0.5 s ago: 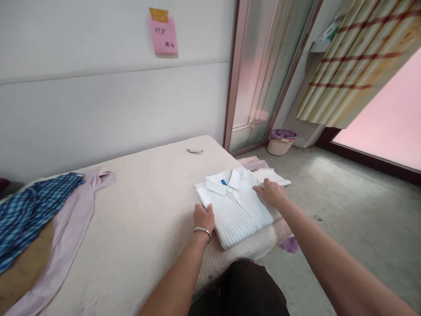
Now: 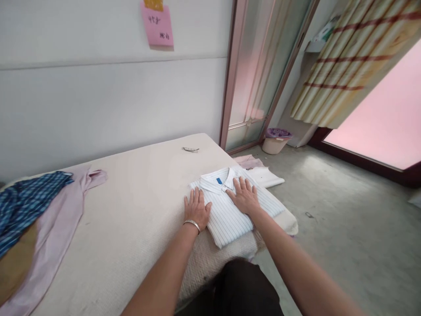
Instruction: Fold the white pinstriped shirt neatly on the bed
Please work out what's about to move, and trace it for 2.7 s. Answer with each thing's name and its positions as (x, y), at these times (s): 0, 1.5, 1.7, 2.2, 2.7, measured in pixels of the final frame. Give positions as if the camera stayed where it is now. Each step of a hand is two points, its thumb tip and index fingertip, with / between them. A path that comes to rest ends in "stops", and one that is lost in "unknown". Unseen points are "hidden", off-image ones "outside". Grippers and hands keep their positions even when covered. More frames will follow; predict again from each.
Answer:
left hand: (209, 202)/(203, 190) (192, 260)/(199, 245) (213, 246)/(215, 237) (220, 245)/(218, 247) (204, 229)/(208, 234)
right hand: (228, 190)/(235, 179) (213, 220)/(214, 216) (217, 213)/(219, 211) (215, 209)/(218, 209) (210, 221)/(212, 223)

